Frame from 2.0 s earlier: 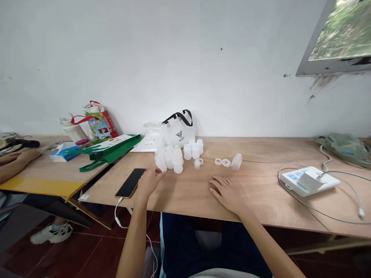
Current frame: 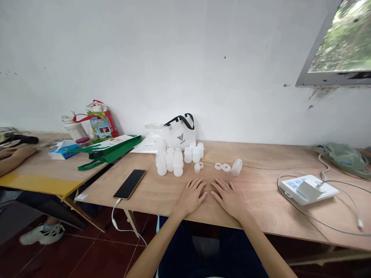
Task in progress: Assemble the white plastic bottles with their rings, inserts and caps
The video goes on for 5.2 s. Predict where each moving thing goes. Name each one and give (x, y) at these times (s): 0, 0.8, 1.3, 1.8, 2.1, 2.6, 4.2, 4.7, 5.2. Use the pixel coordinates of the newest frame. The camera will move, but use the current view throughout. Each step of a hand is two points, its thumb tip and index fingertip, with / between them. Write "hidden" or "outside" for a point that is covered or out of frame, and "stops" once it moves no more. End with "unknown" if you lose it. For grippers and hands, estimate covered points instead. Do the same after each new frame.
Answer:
white plastic bottle: (197, 154) (197, 154) (197, 154) (197, 154) (197, 154) (197, 154) (196, 155) (206, 144) (245, 167)
white plastic bottle: (201, 150) (201, 150) (201, 150) (201, 150) (201, 150) (201, 150) (200, 149) (218, 154) (248, 162)
left hand: (207, 193)/(207, 184) (207, 192)/(207, 184) (207, 193)/(207, 184) (207, 193)/(207, 184) (207, 192)/(207, 184) (207, 193)/(207, 184) (206, 193)/(207, 185) (207, 193)/(207, 185) (212, 185)/(212, 174)

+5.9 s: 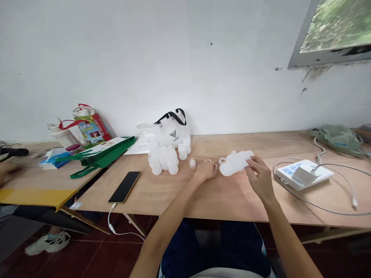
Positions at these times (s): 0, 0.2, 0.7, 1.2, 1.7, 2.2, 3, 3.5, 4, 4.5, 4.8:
white plastic bottle: (233, 166) (224, 177) (218, 181) stops
white plastic bottle: (239, 158) (228, 163) (215, 169) stops
white screw ring: (215, 166) (211, 178) (205, 184) (210, 191) (210, 191) (206, 185) stops
white screw ring: (200, 168) (202, 170) (206, 176) stops
left hand: (214, 171)/(216, 168) (214, 183)/(211, 181) (209, 191)/(205, 188) (221, 194)/(212, 197) (220, 196)/(218, 196) (189, 183)/(193, 181) (191, 181)/(193, 180) (194, 164)/(193, 159) stops
right hand: (247, 168)/(243, 170) (236, 173)/(231, 176) (227, 174)/(221, 178) (221, 166)/(217, 167) (223, 165)/(215, 164) (228, 180)/(222, 177) stops

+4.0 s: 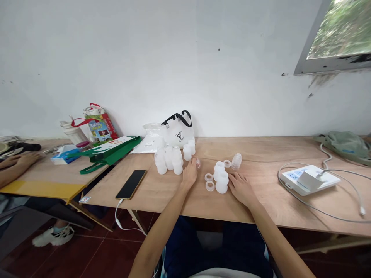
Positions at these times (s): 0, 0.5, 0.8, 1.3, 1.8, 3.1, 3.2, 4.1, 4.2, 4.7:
clear silicone nipple insert: hidden hidden hidden hidden (198, 162) (198, 176) (198, 176) (200, 185) stops
left hand: (197, 164)/(197, 160) (198, 164)/(198, 161) (198, 164)/(197, 160) (197, 163)/(196, 159) (199, 166)/(197, 161) (199, 177)/(200, 174) (198, 174)/(199, 173) (191, 184)/(198, 171) (194, 183)/(199, 171) (194, 181)/(196, 178)

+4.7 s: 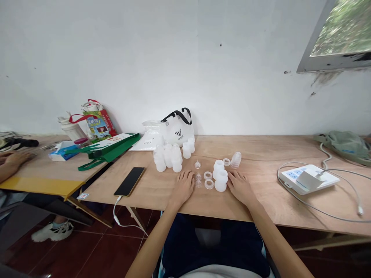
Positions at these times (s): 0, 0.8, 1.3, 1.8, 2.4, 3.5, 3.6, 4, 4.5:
clear dome cap: (237, 157) (237, 156) (231, 171) (234, 182) (231, 185) stops
clear dome cap: hidden (235, 159) (229, 173) stops
right hand: (228, 179)/(224, 178) (233, 159)/(238, 153) (227, 177)/(228, 171) (228, 187)/(232, 179) (239, 177)/(236, 177) (238, 179)/(233, 174) stops

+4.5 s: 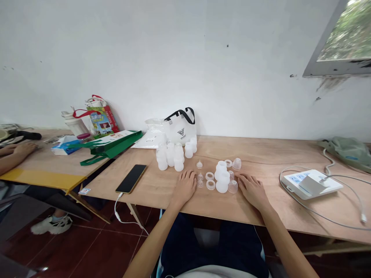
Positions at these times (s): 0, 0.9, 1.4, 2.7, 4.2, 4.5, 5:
white screw ring: (210, 185) (210, 185) (210, 185) (210, 185) (203, 181) (205, 183) (207, 184)
clear silicone nipple insert: (201, 184) (201, 184) (201, 184) (199, 175) (201, 181) (203, 183) (206, 185)
left hand: (195, 179)/(197, 176) (195, 179)/(197, 176) (193, 177)/(197, 173) (197, 174)/(202, 172) (204, 179)/(201, 182) (206, 180)/(200, 187) (208, 181)/(204, 186)
right hand: (240, 181)/(235, 176) (240, 181)/(236, 176) (240, 181)/(235, 176) (215, 189)/(211, 186) (206, 185)/(204, 177) (206, 183)/(204, 178) (207, 183)/(206, 182)

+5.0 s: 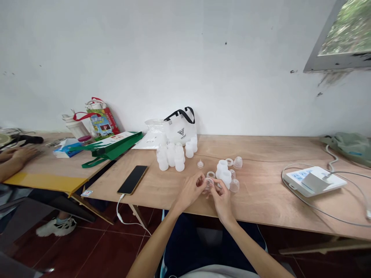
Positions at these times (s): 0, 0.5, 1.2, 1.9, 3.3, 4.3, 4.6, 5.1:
white screw ring: (209, 184) (209, 183) (210, 184) (210, 186) (202, 183) (202, 181) (197, 177) (202, 187)
clear silicone nipple insert: (208, 185) (208, 184) (209, 185) (209, 186) (201, 183) (201, 178) (195, 174) (200, 185)
left hand: (209, 181)/(205, 185) (209, 180)/(205, 187) (210, 182)/(206, 188) (207, 182)/(205, 189) (203, 182)/(199, 183) (203, 179)/(198, 177) (198, 181)/(196, 170) (204, 190)/(204, 183)
right hand: (208, 183)/(208, 181) (210, 182)/(208, 180) (211, 182)/(213, 183) (208, 184)/(213, 190) (203, 186)/(204, 190) (205, 184)/(203, 180) (210, 183)/(210, 172) (225, 181)/(231, 174)

